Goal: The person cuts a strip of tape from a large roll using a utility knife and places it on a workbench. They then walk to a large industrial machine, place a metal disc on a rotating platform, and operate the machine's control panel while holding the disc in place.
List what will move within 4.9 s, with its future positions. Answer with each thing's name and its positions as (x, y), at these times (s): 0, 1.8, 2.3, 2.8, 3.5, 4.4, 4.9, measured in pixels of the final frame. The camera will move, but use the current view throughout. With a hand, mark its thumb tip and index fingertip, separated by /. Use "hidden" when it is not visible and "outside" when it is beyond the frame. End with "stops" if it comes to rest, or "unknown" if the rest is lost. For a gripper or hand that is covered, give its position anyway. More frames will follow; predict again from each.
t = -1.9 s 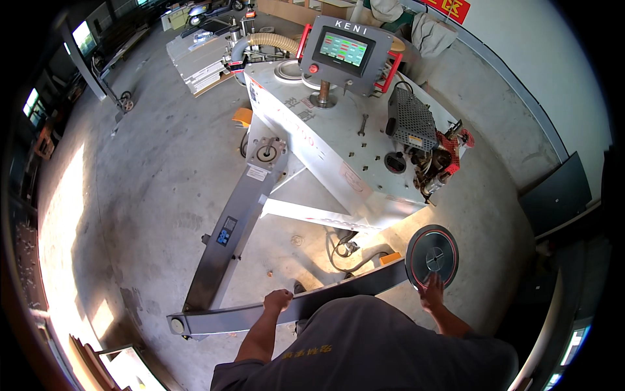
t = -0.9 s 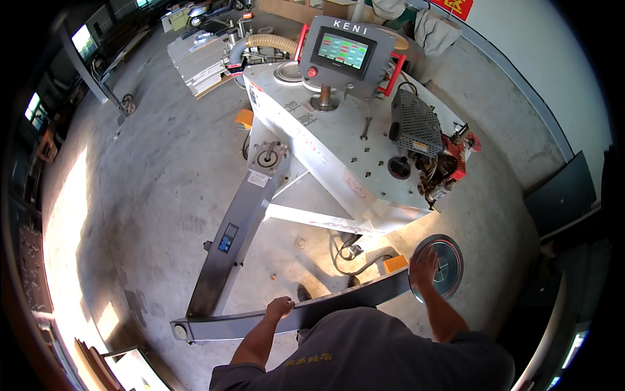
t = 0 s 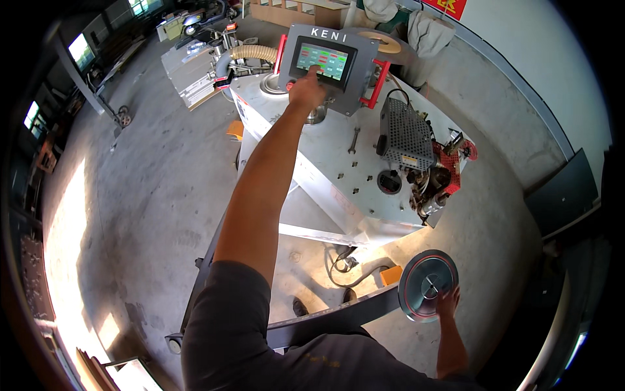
left hand: (321, 87)/(316, 67) (284, 315)/(282, 316) (285, 318)/(286, 318) (286, 316)/(286, 316) (283, 315)/(284, 316) stops
right hand: (437, 291)/(456, 283) (406, 313)/(423, 293) (435, 284)/(451, 274) (398, 281)/(413, 264) (393, 307)/(411, 290) (402, 313)/(419, 297) (388, 292)/(409, 274)

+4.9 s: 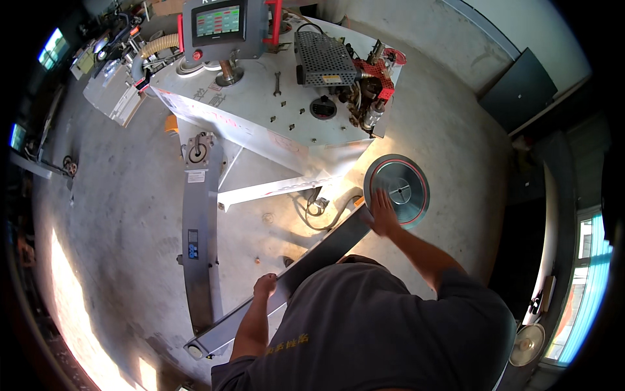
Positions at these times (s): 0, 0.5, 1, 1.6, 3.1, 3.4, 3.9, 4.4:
right hand: (365, 215)/(379, 191) (372, 213)/(379, 187) (432, 214)/(445, 210) (415, 215)/(429, 206) (449, 212)/(460, 213) (410, 194)/(416, 185) (388, 189)/(396, 174) (398, 241)/(409, 220)

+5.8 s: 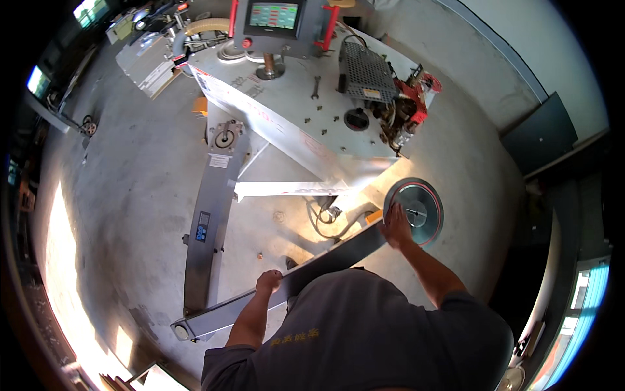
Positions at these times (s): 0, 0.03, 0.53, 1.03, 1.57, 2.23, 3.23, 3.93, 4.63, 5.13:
right hand: (386, 226)/(397, 206) (387, 236)/(397, 214) (412, 203)/(424, 191) (396, 201)/(411, 189) (400, 217)/(419, 205) (408, 216)/(426, 207) (396, 222)/(414, 207) (397, 216)/(416, 206) (395, 213)/(412, 202) (400, 206)/(410, 200)

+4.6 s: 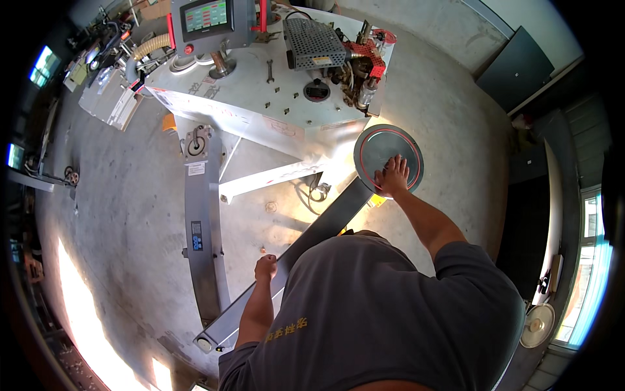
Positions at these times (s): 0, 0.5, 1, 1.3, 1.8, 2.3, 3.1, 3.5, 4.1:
right hand: (378, 174)/(393, 158) (381, 165)/(390, 157) (382, 193)/(394, 158) (386, 197)/(394, 159) (381, 193)/(394, 158) (373, 186)/(396, 158) (382, 192)/(397, 158) stops

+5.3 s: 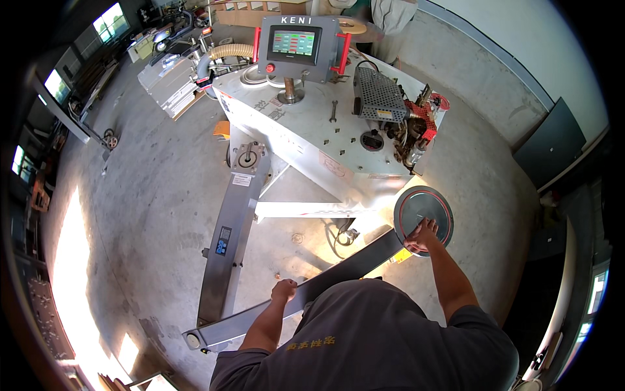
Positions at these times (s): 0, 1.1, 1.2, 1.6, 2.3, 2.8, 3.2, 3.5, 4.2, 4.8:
left hand: (293, 283)/(293, 285) (292, 284)/(293, 285) (292, 284)/(293, 285) (293, 281)/(292, 277) (304, 83)/(298, 70) (311, 66)/(303, 53) (311, 66)/(302, 54) (310, 67)/(302, 56) (310, 65)/(302, 55) (310, 263)/(307, 255)

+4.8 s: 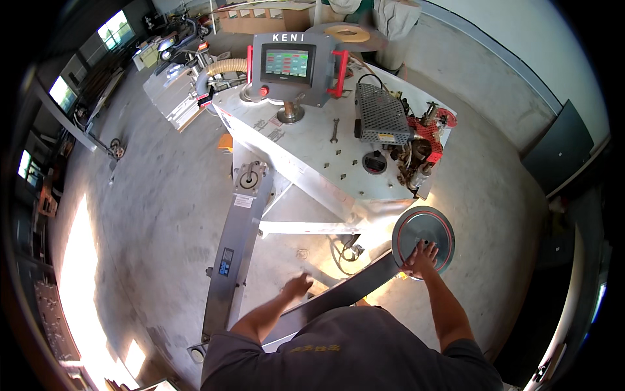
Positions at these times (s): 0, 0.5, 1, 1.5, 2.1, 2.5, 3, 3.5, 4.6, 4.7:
left hand: (310, 285)/(308, 277) (297, 301)/(295, 304) (296, 300)/(296, 303) (296, 300)/(294, 302) stops
right hand: (398, 272)/(423, 239) (412, 279)/(424, 241) (404, 274)/(426, 238) (403, 272)/(425, 238) (402, 272)/(424, 236) (402, 271)/(424, 236) (401, 269)/(422, 234) (400, 266)/(418, 231) unknown

